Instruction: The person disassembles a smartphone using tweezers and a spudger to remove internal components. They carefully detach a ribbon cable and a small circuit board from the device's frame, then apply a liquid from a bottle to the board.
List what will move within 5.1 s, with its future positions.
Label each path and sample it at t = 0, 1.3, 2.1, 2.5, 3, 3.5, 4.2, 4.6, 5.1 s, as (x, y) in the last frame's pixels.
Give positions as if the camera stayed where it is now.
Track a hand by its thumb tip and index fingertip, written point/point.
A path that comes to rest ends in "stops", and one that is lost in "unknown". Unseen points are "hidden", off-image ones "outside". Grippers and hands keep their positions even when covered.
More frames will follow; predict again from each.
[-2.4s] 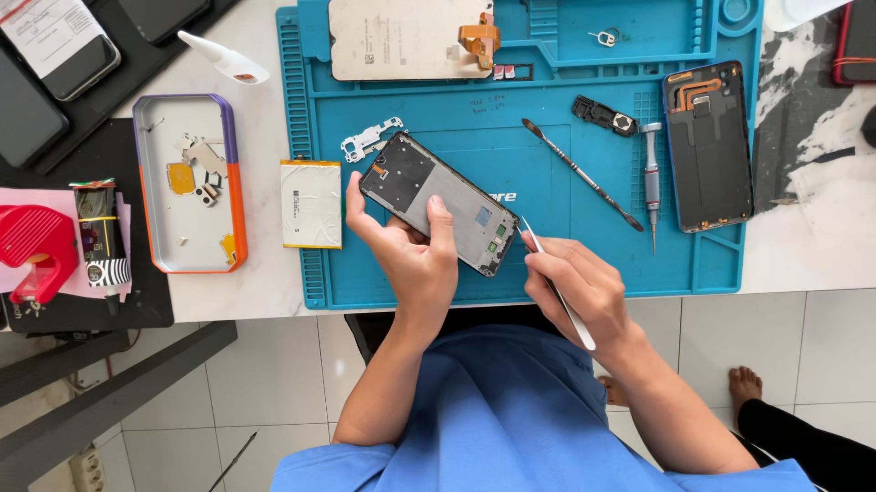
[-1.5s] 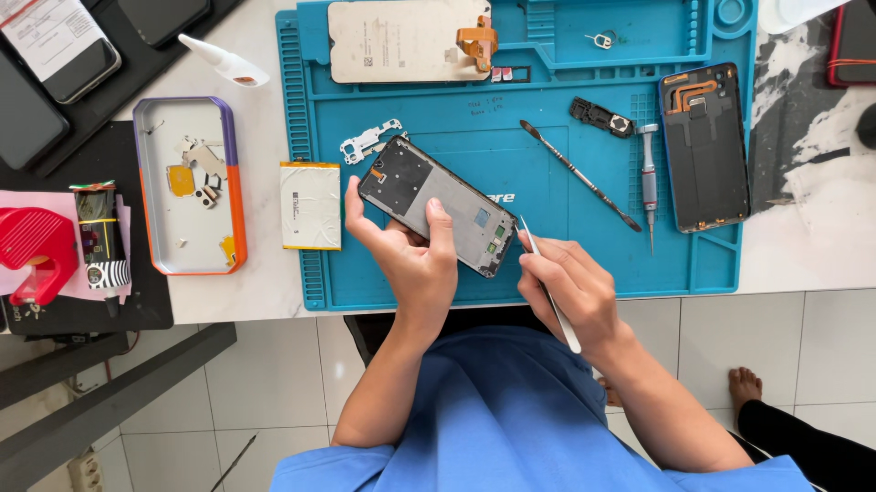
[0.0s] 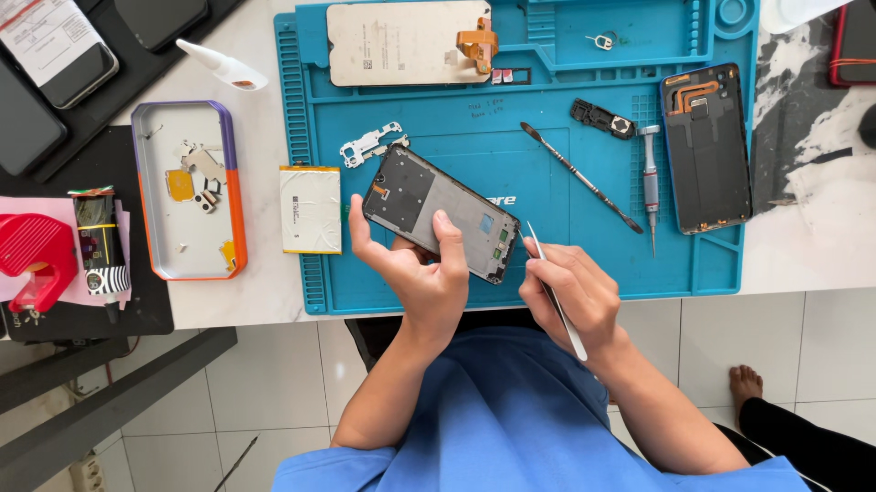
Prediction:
metal tweezers: (556, 291) (556, 289) (543, 288) (565, 288) (553, 292) (558, 288) (560, 263) (570, 286) (563, 284)
left hand: (440, 216)/(349, 193) (438, 213)/(351, 187) (438, 214)/(349, 190) (436, 215)/(348, 191) (447, 219)/(355, 199) (445, 219)/(355, 195) (435, 192)/(360, 147) (439, 196)/(374, 142) (438, 198)/(375, 142)

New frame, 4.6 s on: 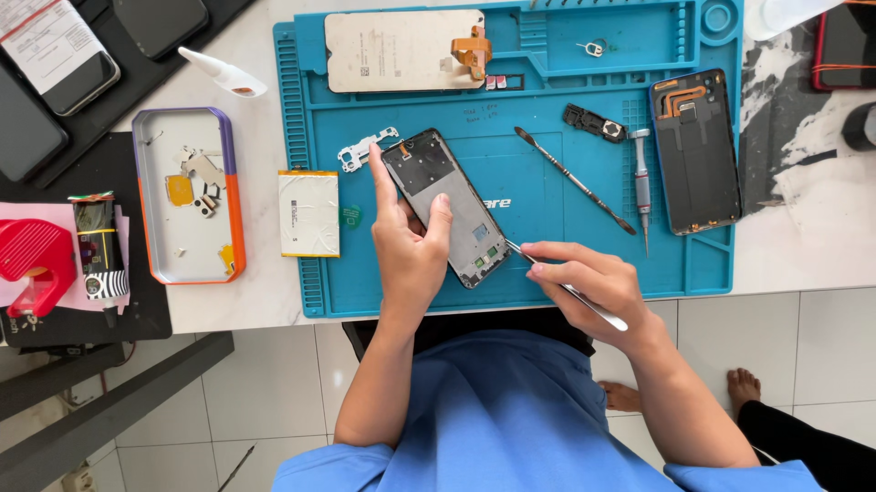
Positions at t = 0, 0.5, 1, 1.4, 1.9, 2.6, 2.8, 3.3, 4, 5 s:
gray smartphone inner frame: (446, 208) (447, 208) (447, 209) (445, 209) (446, 210) (445, 210) (444, 210) (445, 209) (446, 210) (459, 238)
metal tweezers: (565, 286) (559, 283) (556, 279) (550, 266) (535, 252) (555, 262) (550, 260) (542, 243) (509, 183) (576, 158)
left hand: (436, 198)/(372, 146) (435, 200)/(373, 146) (434, 201)/(371, 146) (434, 201)/(370, 149) (434, 202)/(371, 148) (435, 203)/(371, 148) (435, 202)/(371, 149) (435, 203)/(372, 149) (434, 207)/(370, 151) (451, 225)/(419, 151)
right hand: (532, 275)/(531, 276) (533, 270)/(530, 277) (527, 262)/(523, 272) (516, 248)/(514, 257) (502, 229)/(501, 240) (517, 247)/(522, 252) (515, 242)/(520, 250) (503, 224)/(509, 234) (473, 173)/(477, 177) (530, 183)/(565, 152)

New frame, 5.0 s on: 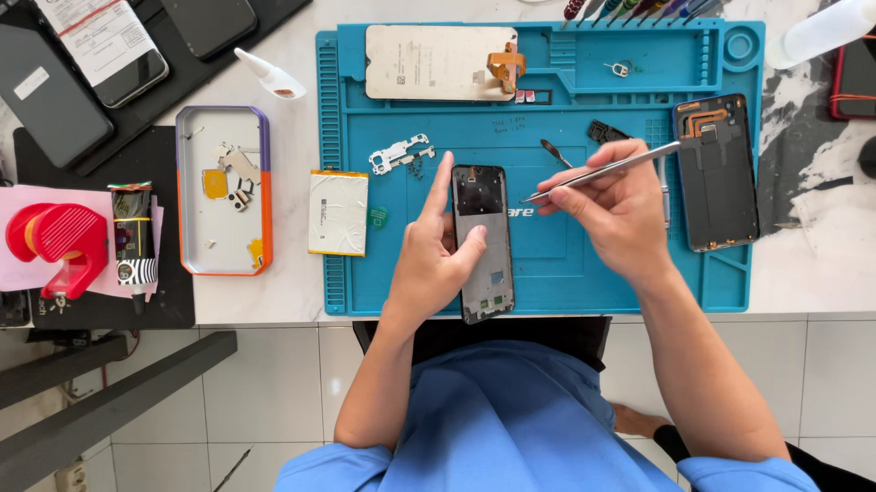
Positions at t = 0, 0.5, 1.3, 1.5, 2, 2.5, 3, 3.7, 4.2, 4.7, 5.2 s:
metal tweezers: (602, 171) (580, 178) (584, 182) (582, 183) (582, 194) (585, 202) (589, 213) (578, 198) (572, 187) (566, 173) (573, 190)
right hand: (556, 193)/(591, 165) (536, 188)/(564, 175) (540, 193)/(566, 180) (541, 191)/(566, 178) (540, 202)/(567, 191) (542, 206)/(568, 197) (545, 222)/(570, 211) (535, 196)/(557, 192) (533, 184)/(552, 183) (530, 171)/(545, 171) (530, 192)/(547, 190)

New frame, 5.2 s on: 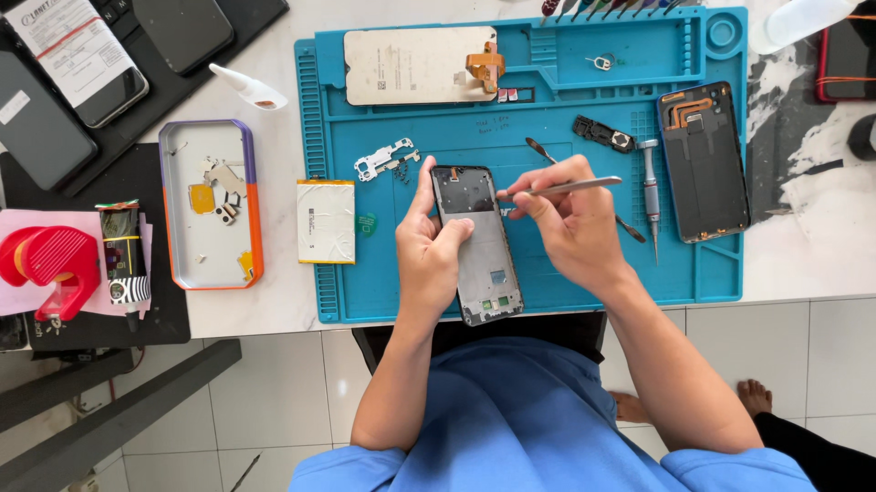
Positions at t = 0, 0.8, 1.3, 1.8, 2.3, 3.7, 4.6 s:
gray smartphone inner frame: (476, 245) (479, 245) (475, 240) (467, 238) (457, 231) (443, 243) (452, 250)
metal tweezers: (558, 189) (573, 218) (570, 217) (566, 231) (581, 240) (562, 208) (592, 209)
left hand: (462, 224)/(432, 159) (466, 222)/(430, 158) (460, 212)/(442, 168) (448, 211)/(428, 169) (439, 214)/(407, 177) (437, 226)/(412, 193) (446, 231)/(423, 195)
right hand: (516, 192)/(532, 189) (529, 226)/(546, 220) (527, 224)/(544, 218) (523, 239)/(539, 233) (536, 245)/(552, 241) (519, 223)/(539, 242) (543, 221)/(570, 247)

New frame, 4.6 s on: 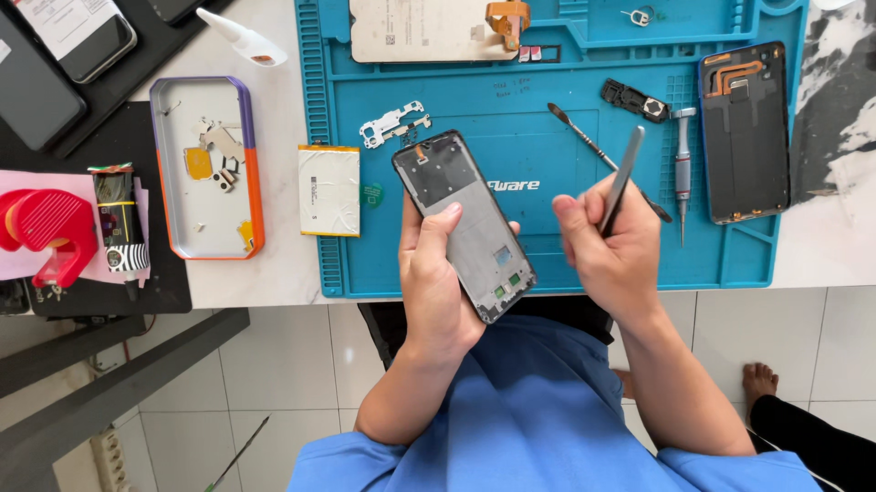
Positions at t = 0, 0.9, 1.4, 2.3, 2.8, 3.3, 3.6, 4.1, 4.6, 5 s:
gray smartphone inner frame: (464, 225) (428, 208) (429, 203) (426, 198) (431, 187) stops
metal tweezers: (619, 184) (580, 252) (549, 287) (546, 294) (547, 289) (537, 280) (563, 268) (563, 268) (555, 285) (549, 279)
left hand: (458, 206)/(434, 165) (453, 213)/(364, 170) (451, 211)/(367, 161) (448, 206)/(367, 150) (444, 196)/(385, 132) stops
right hand: (564, 196)/(591, 226) (532, 249)/(554, 249) (528, 277)/(535, 288) (522, 262)/(534, 279) (528, 262)/(535, 275) (536, 263)/(522, 258) (517, 260)/(535, 265) (519, 256)/(539, 264) (528, 261)/(542, 260) (521, 255)/(540, 262)

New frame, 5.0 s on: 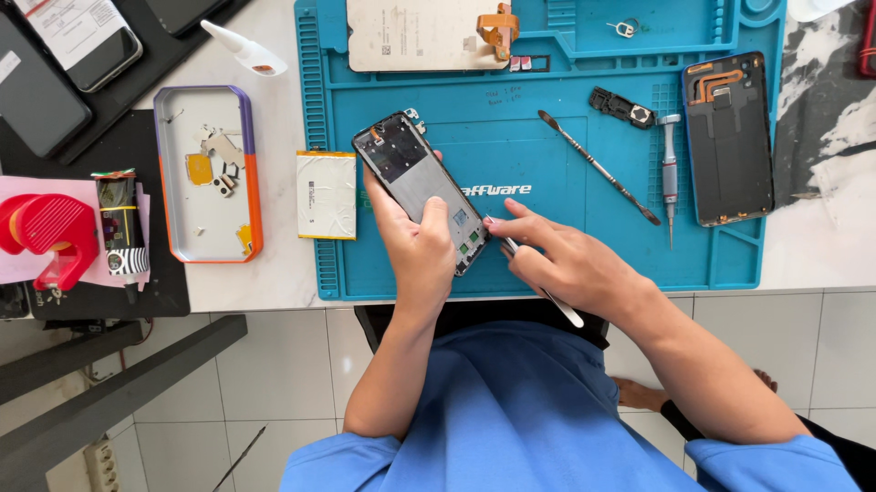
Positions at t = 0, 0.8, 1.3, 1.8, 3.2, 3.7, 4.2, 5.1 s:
metal tweezers: (541, 280) (574, 214) (568, 206) (572, 208) (570, 208) (574, 195) (574, 204) (557, 171)
left hand: (442, 208)/(383, 139) (432, 202)/(372, 170) (433, 204)/(368, 176) (446, 197)/(370, 173) (429, 198)/(354, 178) stops
right hand: (514, 257)/(532, 263) (523, 224)/(543, 211) (520, 219)/(538, 207) (517, 215)/(538, 206) (516, 218)/(539, 209) (522, 213)/(542, 200) (521, 216)/(542, 205) (515, 197)/(537, 177)

